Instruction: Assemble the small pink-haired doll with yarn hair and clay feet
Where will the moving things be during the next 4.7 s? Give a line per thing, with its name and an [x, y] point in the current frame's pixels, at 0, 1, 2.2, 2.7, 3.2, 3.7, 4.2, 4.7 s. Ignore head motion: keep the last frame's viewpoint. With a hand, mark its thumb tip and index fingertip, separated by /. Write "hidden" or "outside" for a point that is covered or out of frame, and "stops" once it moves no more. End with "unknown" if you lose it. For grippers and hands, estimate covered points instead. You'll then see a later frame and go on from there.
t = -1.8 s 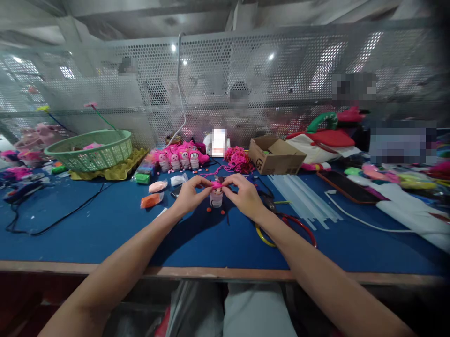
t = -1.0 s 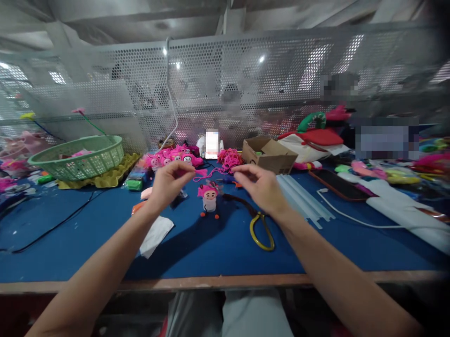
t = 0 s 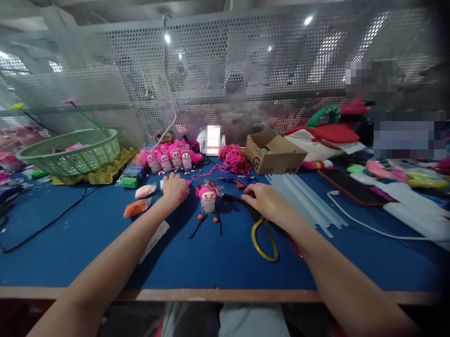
small pink yarn bundle: [188, 184] [191, 192] [190, 183] [188, 180] [206, 201] [211, 219] [201, 220] [209, 236]
left hand: [190, 188]/[184, 188] [193, 181]/[190, 185] [185, 182]/[187, 181] [185, 181]/[186, 180] [211, 207]/[204, 203] [213, 225]/[207, 223] [205, 208]/[199, 210] [203, 202]/[200, 207]
right hand: [243, 195]/[244, 195] [245, 197]/[246, 198] [238, 193]/[241, 197] [239, 189]/[240, 191] [209, 207]/[210, 198] [207, 220]/[211, 219] [208, 220]/[213, 225] [213, 224]/[215, 224]

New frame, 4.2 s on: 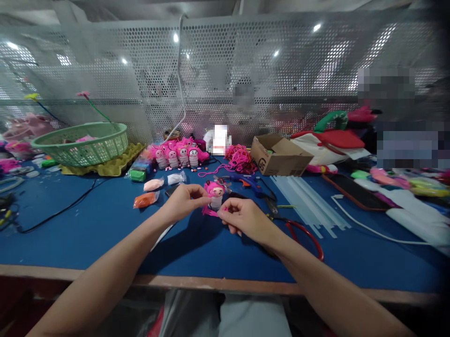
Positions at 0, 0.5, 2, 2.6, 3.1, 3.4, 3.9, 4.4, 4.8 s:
small pink yarn bundle: [210, 213] [216, 229] [220, 228] stops
left hand: [215, 201]/[208, 203] [212, 196]/[208, 201] [220, 201]/[216, 205] [207, 194]/[204, 198] [211, 192]/[208, 196] [213, 191]/[210, 195] [207, 189]/[203, 193] [223, 210]/[217, 215] [190, 180]/[187, 182]
right hand: [217, 213]/[222, 218] [221, 218]/[223, 218] [216, 206]/[216, 207] [224, 203]/[223, 201] [227, 204]/[223, 198] [226, 205]/[221, 197] [227, 205]/[223, 198] [220, 212]/[218, 207] [226, 210]/[226, 219]

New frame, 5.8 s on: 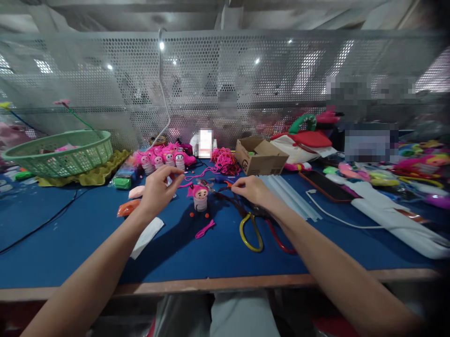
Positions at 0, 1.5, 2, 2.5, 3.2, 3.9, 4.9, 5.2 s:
dark brown yarn bundle: [225, 198] [225, 222] [228, 219] [228, 188] [221, 187] hidden hidden hidden
thin dark yarn strand: hidden hidden [190, 206] [176, 193] [193, 216] [201, 207] [202, 191] [202, 191]
left hand: [183, 176]/[183, 174] [222, 219]/[216, 224] [181, 196]/[176, 201] [165, 185]/[162, 188] [191, 214]/[189, 210] [193, 210]/[196, 213] [198, 195]/[192, 201] [197, 194]/[191, 200]
right hand: [233, 189]/[232, 191] [230, 224]/[233, 227] [236, 219]/[239, 223] [236, 186]/[238, 191] [220, 198]/[218, 203] [213, 205]/[212, 210] [209, 188]/[209, 190] [209, 187]/[210, 189]

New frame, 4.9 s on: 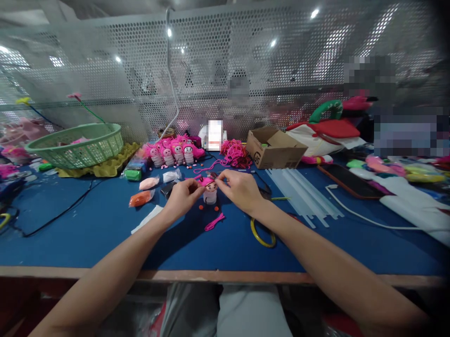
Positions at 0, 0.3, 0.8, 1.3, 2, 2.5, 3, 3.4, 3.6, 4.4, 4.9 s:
left hand: [207, 188]/[201, 193] [206, 186]/[199, 192] [207, 187]/[201, 194] [208, 189]/[202, 197] [204, 185]/[195, 179] [211, 181]/[208, 181] [209, 181]/[205, 182] [208, 183]/[204, 182] [211, 183]/[205, 182] [209, 179]/[205, 176] [208, 177]/[204, 178]
right hand: [218, 180]/[218, 183] [218, 179]/[219, 182] [218, 181]/[219, 184] [218, 181]/[219, 186] [217, 181]/[220, 187] [218, 181]/[220, 187] [222, 182]/[222, 188] [219, 181]/[221, 187] [219, 180]/[221, 186] [214, 177]/[209, 173] [215, 178]/[213, 178]

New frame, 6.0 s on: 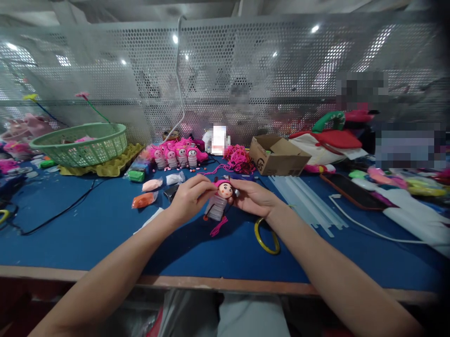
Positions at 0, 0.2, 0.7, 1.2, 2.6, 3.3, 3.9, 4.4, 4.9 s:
left hand: [215, 191]/[219, 190] [216, 192]/[218, 191] [216, 194]/[220, 191] [215, 193]/[219, 192] [216, 195]/[216, 195] [219, 194]/[214, 191] [214, 189]/[210, 183] [217, 199]/[216, 189] [216, 202]/[214, 191]
right hand: [227, 181]/[225, 184] [227, 181]/[225, 183] [226, 181]/[225, 184] [227, 182]/[223, 184] [227, 182]/[221, 183] [226, 182]/[221, 183] [225, 182]/[223, 184] [221, 184]/[220, 188] [228, 198]/[222, 183]

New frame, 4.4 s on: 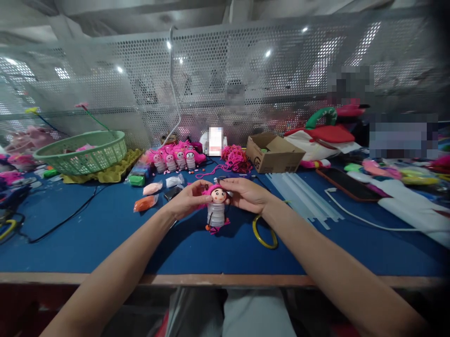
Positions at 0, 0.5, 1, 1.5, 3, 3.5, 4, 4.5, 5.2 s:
small pink-haired doll: [217, 208] [217, 208] [220, 209] [218, 213] [218, 201] [212, 191] [213, 191] [212, 188] [209, 186]
left hand: [214, 199]/[213, 189] [213, 201]/[211, 191] [211, 202]/[212, 193] [215, 200]/[209, 198] [222, 211]/[220, 187] [217, 200]/[210, 178] [218, 200]/[210, 176] [217, 198]/[207, 174] [215, 195]/[205, 173]
right hand: [217, 184]/[217, 188] [224, 197]/[218, 183] [223, 195]/[217, 186] [219, 201]/[211, 194] [223, 181]/[222, 179] [221, 183]/[222, 182] [224, 184]/[219, 187] [225, 184]/[216, 179] [221, 185]/[214, 180]

